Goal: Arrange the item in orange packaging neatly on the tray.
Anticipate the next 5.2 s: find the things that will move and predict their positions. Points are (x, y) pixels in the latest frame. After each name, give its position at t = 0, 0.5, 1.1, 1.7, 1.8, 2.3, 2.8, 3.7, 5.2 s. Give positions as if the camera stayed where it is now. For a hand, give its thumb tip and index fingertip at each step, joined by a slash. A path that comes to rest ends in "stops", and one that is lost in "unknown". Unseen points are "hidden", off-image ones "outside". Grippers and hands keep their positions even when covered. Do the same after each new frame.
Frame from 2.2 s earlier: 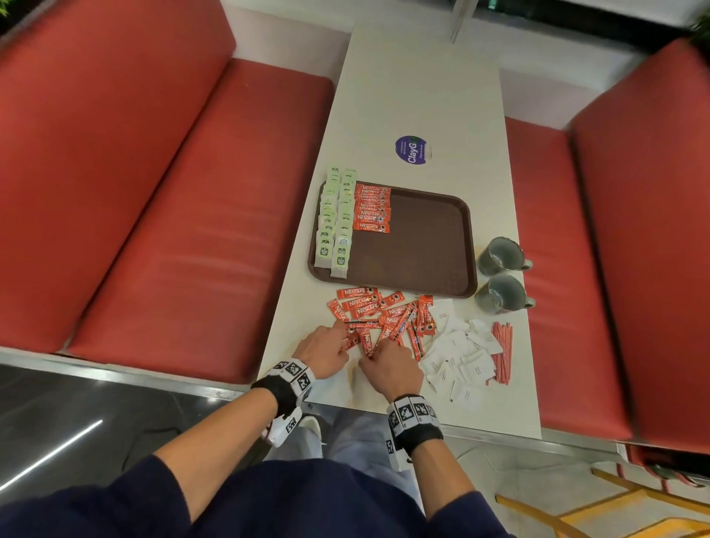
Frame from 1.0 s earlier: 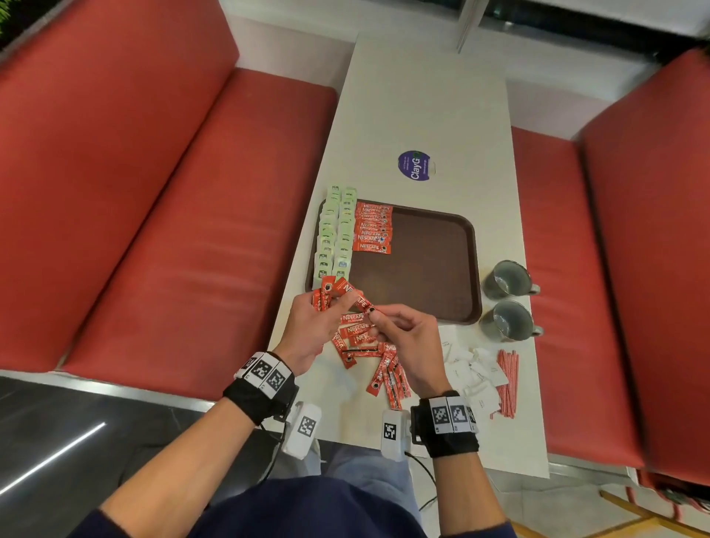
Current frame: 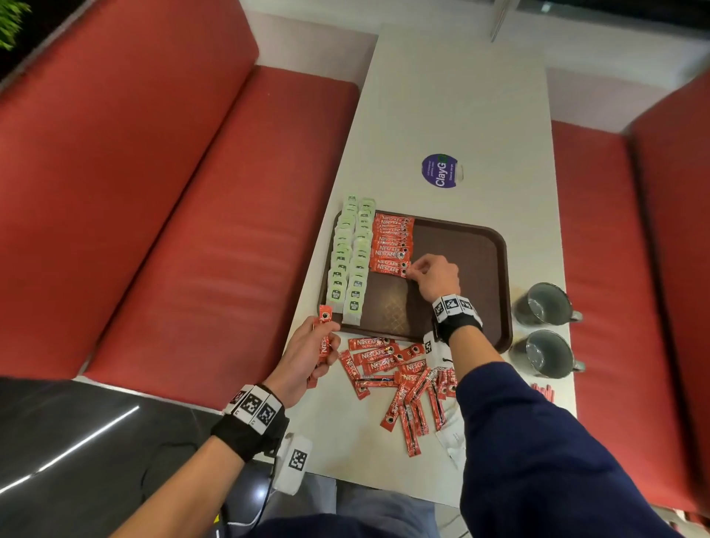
orange Nescafe sachet: hidden hidden hidden (359, 318) (362, 322) (363, 322) (391, 269) stops
small bunch of orange Nescafe sachets: (325, 327) (325, 325) (326, 321) (328, 330) (322, 328) (320, 318) (317, 330) hidden (392, 284)
left hand: (336, 324)/(334, 328) (338, 322)/(336, 331) (335, 317)/(343, 323) (358, 330)/(355, 337) (353, 327)/(350, 333) (349, 311)/(346, 316) (339, 324)/(325, 340) (378, 303)/(389, 268) (397, 290)/(391, 277)
right hand: (409, 272)/(412, 272) (390, 268)/(417, 261) (384, 267)/(425, 259) (363, 311)/(363, 320) (375, 314)/(373, 322) (389, 327)/(386, 328) (415, 275)/(414, 275) (408, 262)/(417, 262) (417, 264)/(415, 260)

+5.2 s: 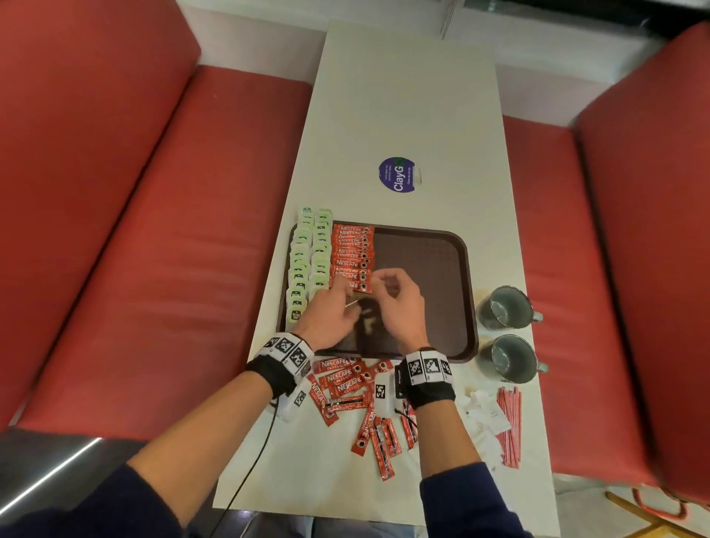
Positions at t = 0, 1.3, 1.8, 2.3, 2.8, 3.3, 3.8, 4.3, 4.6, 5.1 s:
small bunch of orange Nescafe sachets: (353, 302) (284, 374) (317, 398) (310, 402) (274, 363) (302, 360) (296, 318) (346, 308) (356, 300) (362, 294)
orange Nescafe sachet: hidden (340, 397) (345, 396) (347, 382) (344, 382) (340, 367) (357, 297) (353, 289) (356, 286) (362, 286)
left hand: (358, 307)/(352, 294) (306, 393)/(314, 397) (343, 422)/(346, 439) (354, 421)/(355, 425) (315, 370)/(318, 381) (343, 372)/(340, 368) (295, 325)/(285, 334) (337, 301)/(339, 302) (347, 294)/(346, 296) (353, 287)/(354, 290)
right hand: (376, 279)/(375, 276) (380, 381)/(387, 383) (354, 378)/(369, 375) (348, 389)/(344, 393) (367, 389)/(367, 380) (365, 365)/(366, 366) (379, 304)/(381, 305) (369, 290)/(373, 293) (371, 285)/(374, 287) (375, 285)/(373, 285)

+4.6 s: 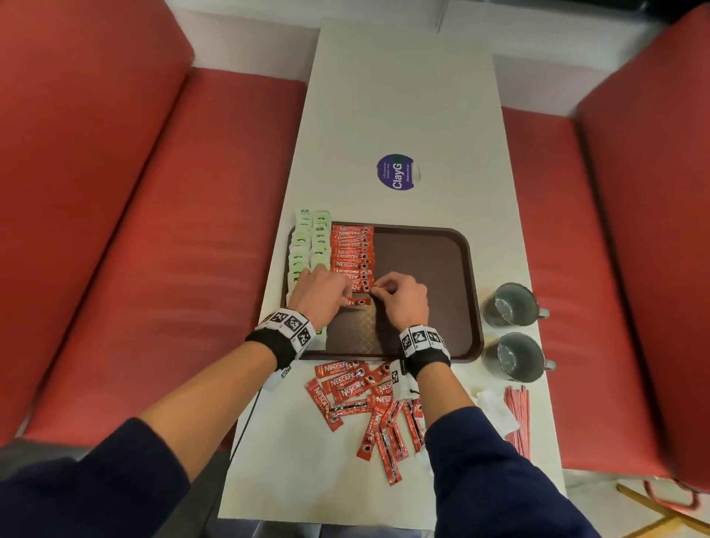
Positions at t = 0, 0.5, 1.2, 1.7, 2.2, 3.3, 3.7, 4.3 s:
bunch of orange Nescafe sachets: hidden hidden hidden hidden (346, 393) (353, 394) (357, 400) (361, 424)
left hand: (348, 297)/(347, 298) (353, 289)/(355, 292) (344, 288)/(349, 281) (365, 304)/(362, 303) (319, 431)/(329, 406) (339, 411)/(335, 386) (335, 416)/(325, 386) (384, 371)/(385, 382)
right hand: (372, 287)/(375, 288) (376, 285)/(374, 286) (366, 297)/(377, 287) (385, 287)/(395, 282) (363, 450)/(391, 403) (366, 429)/(367, 392) (375, 409)/(385, 399) (375, 407)/(387, 402)

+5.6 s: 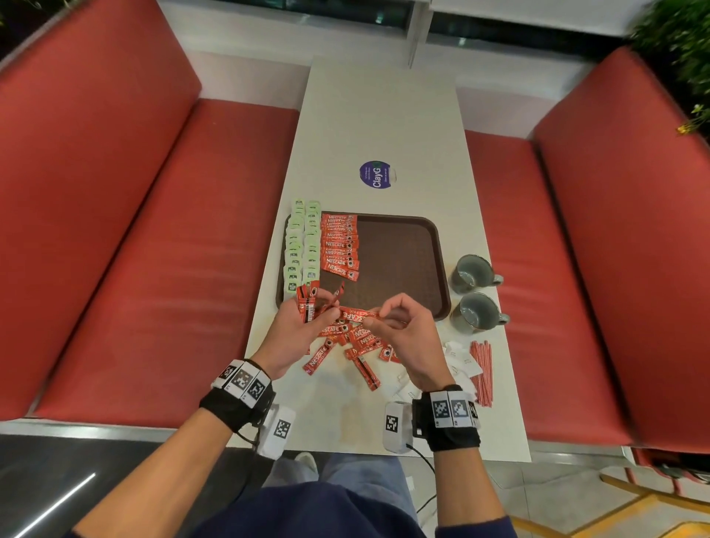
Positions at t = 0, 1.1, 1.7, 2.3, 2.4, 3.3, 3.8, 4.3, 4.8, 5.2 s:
bunch of orange Nescafe sachets: (307, 302) (315, 292) (289, 277) (288, 294) (287, 296) (290, 302) (288, 303) (291, 300) (299, 305) (288, 304)
orange Nescafe sachet: (355, 316) (333, 319) (344, 297) (341, 273) (341, 273) (332, 276) (332, 274) stops
left hand: (334, 308)/(333, 303) (335, 289)/(328, 305) (308, 272)/(314, 285) (301, 292)/(306, 287) (301, 293)/(306, 287) (302, 302)/(303, 310) (301, 301)/(307, 300) (305, 302)/(300, 311) (313, 304)/(308, 310) (308, 297)/(311, 307)
right hand: (365, 323)/(380, 318) (336, 309)/(339, 315) (363, 294)/(365, 295) (358, 276)/(358, 274) (358, 273)/(358, 272) (336, 275)/(344, 274) (335, 278)/(344, 273) (335, 273)/(344, 267) (305, 278)/(311, 288) (328, 268)/(325, 277)

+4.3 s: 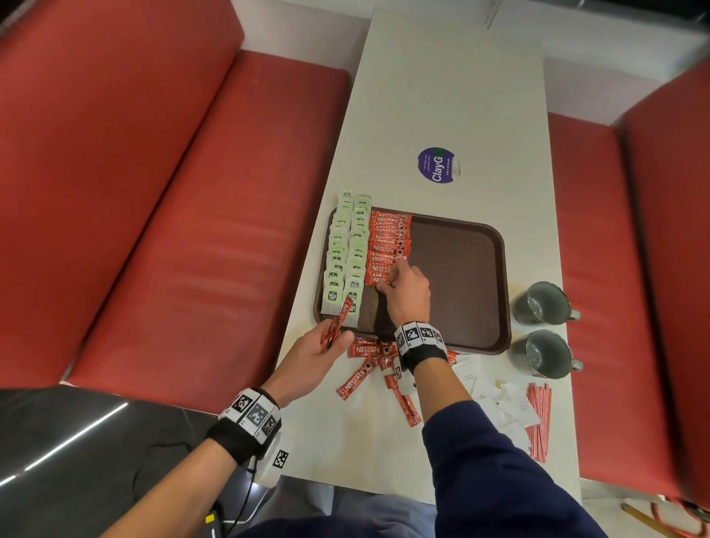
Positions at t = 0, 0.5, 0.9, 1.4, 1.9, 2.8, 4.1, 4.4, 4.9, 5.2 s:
bunch of orange Nescafe sachets: (335, 326) (343, 332) (333, 334) (333, 312) (321, 303) (348, 313) (391, 309) (380, 304) (374, 341) (366, 340)
orange Nescafe sachet: hidden (362, 311) (374, 313) (362, 326) (362, 309) (386, 319) (387, 286) (386, 292) stops
orange Nescafe sachet: hidden hidden hidden hidden hidden hidden hidden hidden (388, 336) (404, 333)
left hand: (352, 332)/(345, 342) (361, 334)/(353, 340) (357, 330)/(359, 340) (357, 310)/(356, 323) (349, 298)/(353, 308) (367, 312)/(359, 323) (374, 318)/(385, 288) (394, 309)/(387, 308) (406, 353)/(410, 347) (394, 339)/(388, 360)
right hand: (382, 285)/(393, 279) (355, 305)/(360, 315) (385, 299)/(379, 307) (361, 328)/(379, 315) (375, 324)/(376, 321) (409, 319)/(408, 319) (398, 291)/(407, 284) (408, 279)/(408, 280) (388, 330)/(390, 337) (427, 319)/(426, 326)

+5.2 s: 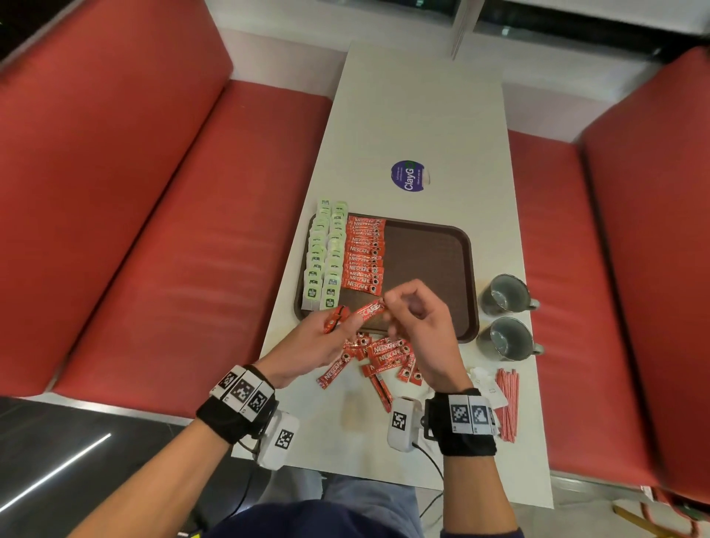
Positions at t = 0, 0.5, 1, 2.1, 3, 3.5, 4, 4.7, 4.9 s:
bunch of orange Nescafe sachets: (335, 318) (322, 302) (322, 303) (361, 308) (355, 320) (370, 309) (364, 316) (363, 299) (360, 298)
orange Nescafe sachet: (368, 310) (365, 308) (361, 308) (364, 289) (361, 293) (361, 293) (361, 293) hidden hidden
left hand: (360, 316)/(356, 336) (348, 300)/(349, 306) (347, 302)/(348, 312) (352, 312)/(360, 292) (353, 324)/(346, 316) (353, 306)/(352, 314) (354, 312)/(350, 316) (355, 315)/(357, 302) (365, 322)/(364, 303)
right hand: (389, 298)/(389, 305) (388, 314)/(388, 313) (382, 316)/(382, 312) (378, 293)/(382, 289) (368, 307)/(372, 315) (394, 302)/(396, 311) (376, 319)/(378, 319) (380, 306)/(382, 307) (378, 300)/(380, 301)

